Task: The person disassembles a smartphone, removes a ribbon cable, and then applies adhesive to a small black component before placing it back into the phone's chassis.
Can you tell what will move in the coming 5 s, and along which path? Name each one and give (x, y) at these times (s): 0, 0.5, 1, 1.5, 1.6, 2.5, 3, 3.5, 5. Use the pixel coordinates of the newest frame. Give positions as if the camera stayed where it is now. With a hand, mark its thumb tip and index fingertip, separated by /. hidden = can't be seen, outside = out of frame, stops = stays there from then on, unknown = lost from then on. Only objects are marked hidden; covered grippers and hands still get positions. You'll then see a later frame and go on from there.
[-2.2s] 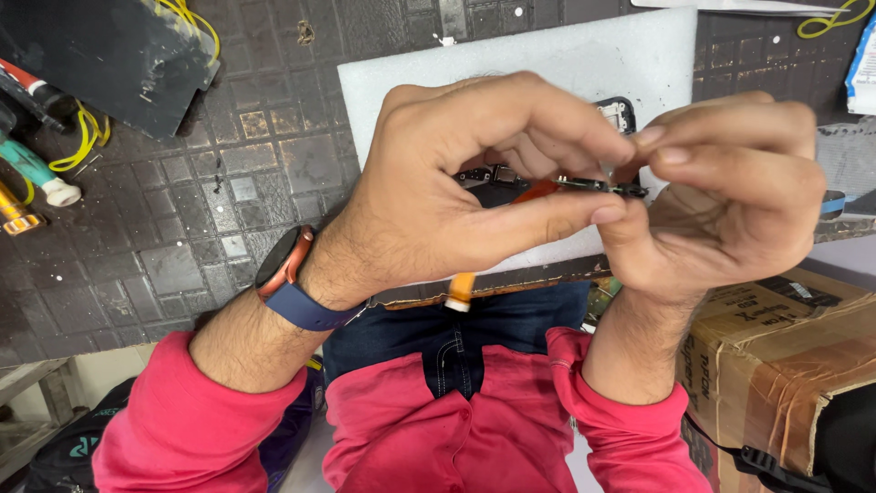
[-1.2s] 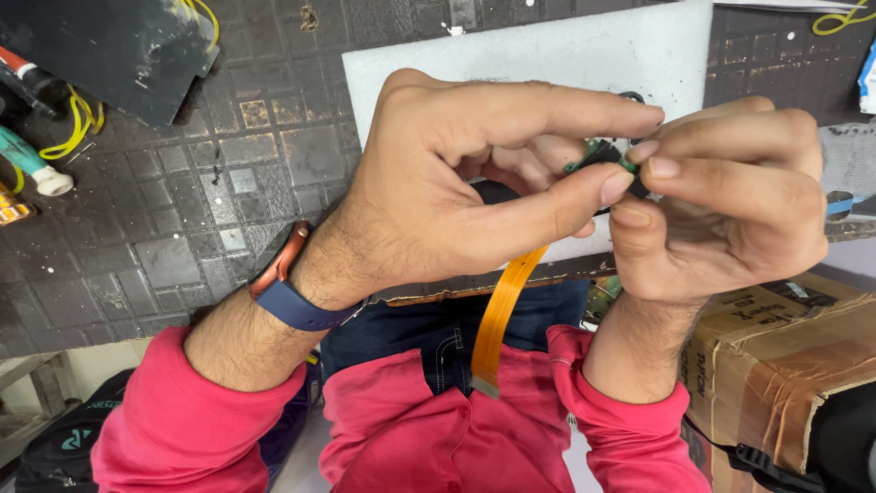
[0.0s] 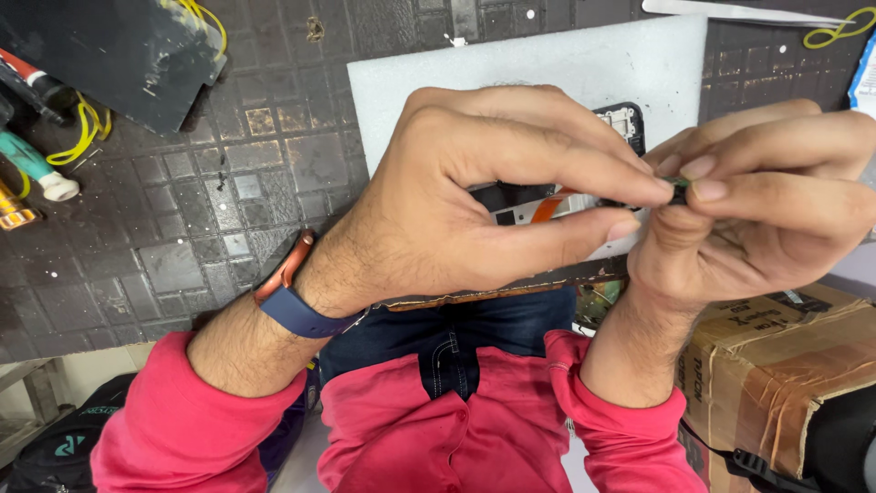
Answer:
small green circuit board with orange ribbon cable: (623, 200) (629, 194) (627, 203) (619, 182) (620, 179) (604, 167) (608, 187) (604, 199) (602, 223)
small black rubber cap: (679, 194) (691, 180) (689, 175) (686, 179) (691, 181) (697, 204) (653, 222) (650, 200) (642, 227)
left hand: (624, 229)/(644, 195) (578, 195)/(622, 202) (607, 231)/(629, 229) (595, 219)/(623, 204) (594, 216)/(629, 201) (567, 206)/(614, 186) (589, 244)/(617, 202) (583, 235)/(616, 211) (574, 211)/(607, 204)
right hand: (658, 205)/(713, 172) (675, 204)/(740, 165) (693, 184)/(739, 152) (673, 187)/(730, 166) (673, 189)/(739, 172) (720, 219)/(704, 214) (675, 230)/(646, 231) (674, 218)/(639, 225) (651, 201)/(701, 195)

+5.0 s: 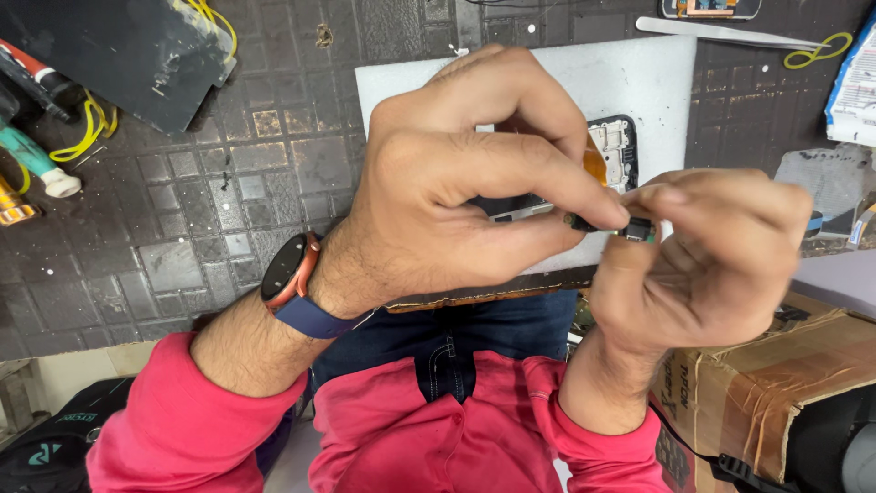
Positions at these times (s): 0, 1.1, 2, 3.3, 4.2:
small green circuit board with orange ribbon cable: (600, 225) (561, 231) (496, 206) (446, 247) (421, 224)
left hand: (574, 213)/(608, 205) (542, 205)/(592, 225) (431, 107)/(476, 115) (445, 91)/(466, 106) (397, 242)/(389, 222)
right hand: (645, 206)/(693, 200) (578, 219)/(616, 178) (524, 187)/(543, 204) (456, 253)/(455, 250) (462, 238)/(453, 255)

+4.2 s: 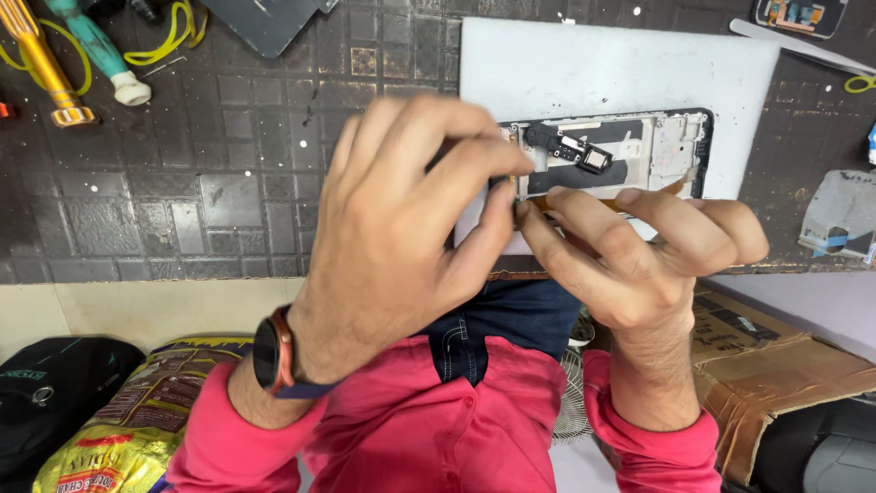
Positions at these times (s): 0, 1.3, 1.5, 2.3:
left hand: (504, 194)/(514, 168) (512, 212)/(501, 187) (510, 203)/(502, 183) (513, 202)/(487, 175)
right hand: (538, 210)/(531, 225) (578, 229)/(569, 231) (569, 231)/(557, 235) (584, 245)/(571, 252)

